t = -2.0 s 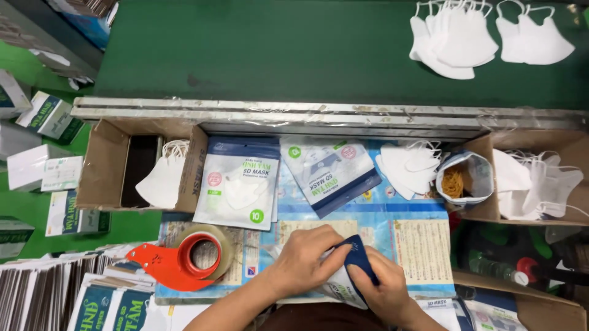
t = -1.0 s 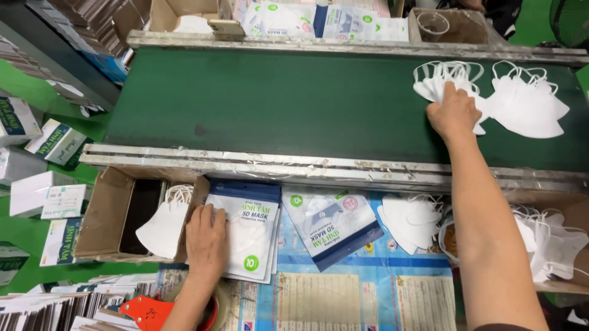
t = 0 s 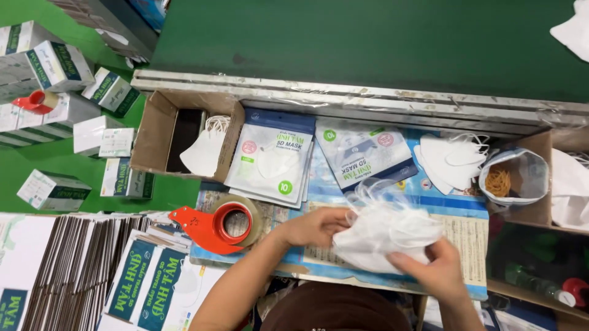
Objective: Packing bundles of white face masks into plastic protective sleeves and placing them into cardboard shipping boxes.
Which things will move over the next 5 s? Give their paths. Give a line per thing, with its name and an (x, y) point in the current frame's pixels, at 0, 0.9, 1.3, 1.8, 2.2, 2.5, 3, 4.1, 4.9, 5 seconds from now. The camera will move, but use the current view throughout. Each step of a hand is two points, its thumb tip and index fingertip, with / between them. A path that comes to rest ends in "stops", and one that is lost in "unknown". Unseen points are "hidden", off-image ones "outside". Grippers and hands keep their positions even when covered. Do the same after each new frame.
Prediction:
white and navy mask pouch: (366, 158) (362, 162) (371, 157) (365, 162) (367, 176) (370, 207) (382, 211) (361, 261) (356, 240) (349, 237)
bundle of white face masks: (387, 235) (428, 214) (424, 223) (434, 192) (430, 205) (401, 241) (401, 250) hidden hidden hidden
left hand: (323, 227)/(363, 220) (374, 196)/(374, 193) (385, 200)/(381, 193) (388, 197)/(385, 194) (394, 219)/(389, 216) (391, 245)/(386, 230) (397, 245)/(392, 232) (392, 259)/(388, 250) (353, 221)/(357, 212) (344, 218)/(346, 207)
right hand: (408, 252)/(405, 222) (407, 222)/(410, 206) (401, 227)/(407, 201) (418, 210)/(415, 197) (409, 217)/(409, 203) (394, 244)/(397, 228) (407, 249)/(401, 236) (398, 263)/(396, 253) (401, 253)/(401, 254) (404, 247)/(401, 250)

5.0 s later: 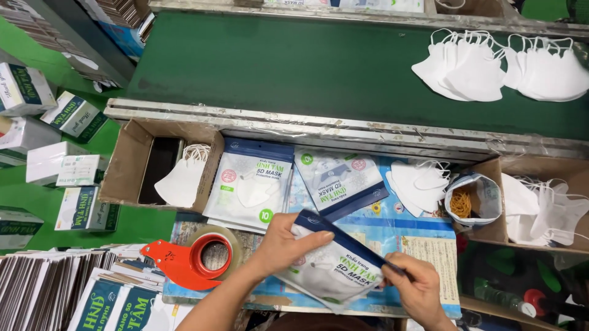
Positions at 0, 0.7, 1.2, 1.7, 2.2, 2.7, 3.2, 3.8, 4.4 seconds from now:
white and navy mask pouch: (333, 260) (248, 183) stops
white and navy mask pouch: (341, 182) (341, 182) (341, 182) (341, 182) (341, 182) (341, 182) (341, 184) (345, 191) (347, 208)
bundle of white face masks: (460, 70) (457, 65) (400, 99) (357, 231) (357, 280) (412, 239) (412, 233) (405, 235) (412, 242)
left hand: (328, 241)/(329, 229) (234, 187)/(225, 163) (305, 195)/(284, 160) (353, 255)/(351, 215) (350, 272)/(352, 255) (354, 225)/(360, 213) (351, 213)/(350, 209) (359, 227)/(357, 225) (373, 242)/(375, 234)
right hand: (385, 267)/(382, 270) (400, 79)/(439, 44) (418, 119)/(418, 98) (360, 260)/(366, 232) (361, 275)/(363, 245) (378, 252)/(383, 230) (386, 241)/(395, 226) (383, 245)/(382, 231) (379, 248)/(381, 236)

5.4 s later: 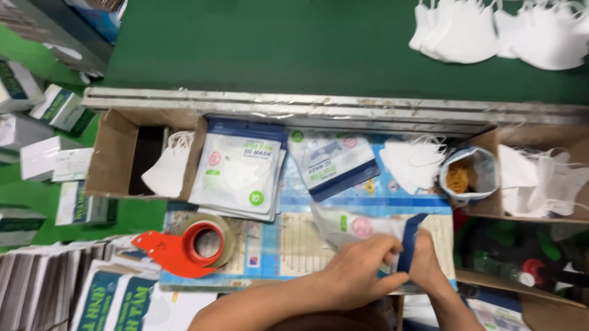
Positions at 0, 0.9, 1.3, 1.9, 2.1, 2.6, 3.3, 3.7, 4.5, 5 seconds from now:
white and navy mask pouch: (370, 235) (364, 240) (358, 274) (239, 168) (236, 162) stops
white and navy mask pouch: (333, 164) (333, 164) (333, 164) (333, 164) (333, 164) (333, 164) (333, 164) (333, 164) (336, 149) (368, 167)
bundle of white face masks: (455, 33) (455, 33) (455, 33) (455, 33) (392, 23) (323, 149) (347, 223) (380, 233) (398, 170) (422, 197)
left hand: (396, 272)/(391, 246) (349, 221)/(342, 217) (362, 242)/(349, 238) (227, 165)/(202, 138) (226, 163)/(213, 143) (315, 166)/(302, 133) (344, 243)/(347, 220) (347, 213)/(355, 202) (361, 182)/(357, 179) (384, 201)/(374, 193)
right hand: (385, 245)/(385, 240) (400, 273)/(403, 276) (405, 296)/(408, 296) (328, 112)/(348, 66) (343, 51)/outside (348, 166)/(344, 131) (358, 241)/(364, 216) (368, 230)/(365, 208) (373, 192)/(369, 183) (383, 203)/(377, 201)

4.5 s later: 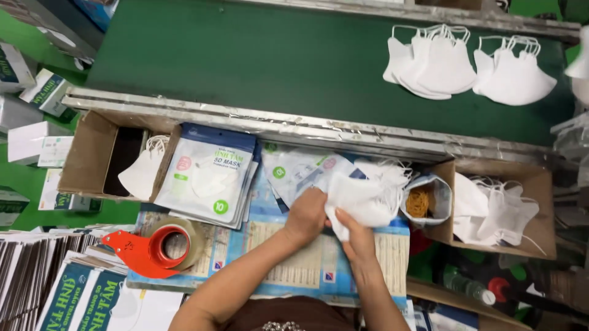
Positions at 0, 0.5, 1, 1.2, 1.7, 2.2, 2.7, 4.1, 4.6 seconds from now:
white and navy mask pouch: (304, 177) (325, 201) (307, 240) (302, 276) (249, 281) (188, 193) (189, 184) (193, 179) (193, 179)
bundle of white face masks: (364, 200) (388, 225) hidden hidden hidden hidden hidden hidden hidden
bundle of white face masks: (431, 64) (431, 64) (431, 64) (431, 64) (431, 64) (431, 64) (370, 63) (387, 231) (300, 241)
left hand: (326, 210)/(323, 206) (340, 233)/(331, 224) (340, 277)/(332, 243) (311, 279)/(309, 251) (233, 267)/(230, 266) (190, 177)/(160, 153) (207, 174)/(184, 154) (235, 222)/(283, 235) (295, 267)/(296, 232)
right hand: (340, 218)/(338, 209) (351, 229)/(346, 226) (338, 250)/(334, 233) (329, 263)/(326, 258) (301, 271)/(301, 258) (238, 180)/(240, 187) (341, 76)/(363, 49) (324, 253)/(327, 237) (301, 257)/(304, 234)

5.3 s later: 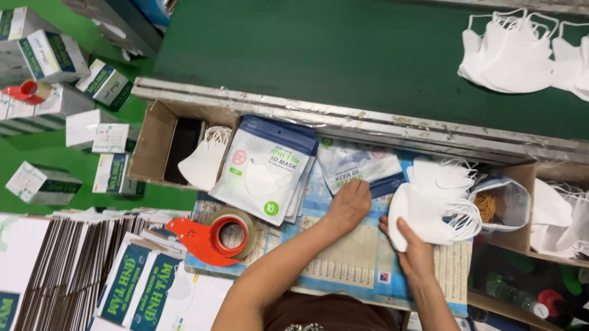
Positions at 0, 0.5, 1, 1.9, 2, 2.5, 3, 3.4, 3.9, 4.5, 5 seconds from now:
white and navy mask pouch: (361, 167) (361, 163) (365, 186) (365, 264) (364, 268) (344, 255) (245, 163) (244, 163) (260, 171) stops
bundle of white face masks: (429, 215) (418, 199) (423, 232) hidden hidden hidden hidden hidden hidden hidden hidden
bundle of white face masks: (506, 59) (506, 59) (506, 59) (506, 59) (506, 59) (506, 59) (506, 59) (403, 37) (352, 220) (365, 247) (408, 249)
left hand: (362, 197)/(364, 192) (373, 200)/(372, 199) (383, 227)/(375, 218) (381, 259)/(378, 244) (376, 255)/(371, 250) (337, 233)/(331, 232) (252, 148)/(211, 116) (252, 151)/(219, 119) (348, 229)/(347, 201) (358, 266)/(361, 235) (369, 225)/(371, 220)
right hand: (401, 218)/(400, 205) (386, 212)/(388, 198) (390, 229)/(389, 215) (398, 251)/(399, 239) (390, 255)/(390, 245) (377, 274)/(377, 261) (311, 103)/(331, 54) (393, 60)/(392, 41) (364, 245)/(371, 196) (371, 265)/(380, 236) (387, 248)/(390, 224)

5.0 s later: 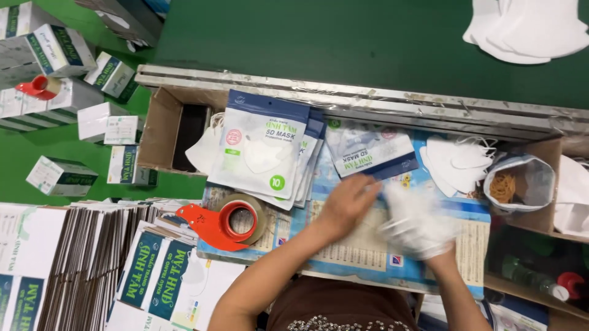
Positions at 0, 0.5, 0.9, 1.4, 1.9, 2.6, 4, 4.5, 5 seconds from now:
white and navy mask pouch: (372, 152) (367, 152) (366, 156) (366, 212) (392, 249) (379, 246) (264, 149) (257, 144) (257, 144)
bundle of white face masks: (416, 225) (433, 200) (405, 209) (373, 229) (408, 261) hidden hidden hidden hidden
bundle of white face masks: (528, 29) (528, 29) (528, 29) (528, 29) (528, 29) (528, 29) (418, 25) (358, 134) (364, 221)
left hand: (374, 201)/(376, 196) (370, 178)/(369, 177) (375, 173)/(371, 175) (411, 247)/(409, 238) (397, 240)/(396, 234) (394, 247)/(391, 219) (249, 146)/(208, 118) (338, 154)/(313, 118) (351, 240)/(348, 191)
right hand: (394, 225)/(398, 202) (407, 207)/(412, 192) (393, 210)/(392, 200) (395, 240)/(400, 221) (398, 263)/(395, 250) (406, 240)/(407, 233) (367, 41)/outside (382, 142)/(386, 108) (384, 239)/(384, 211)

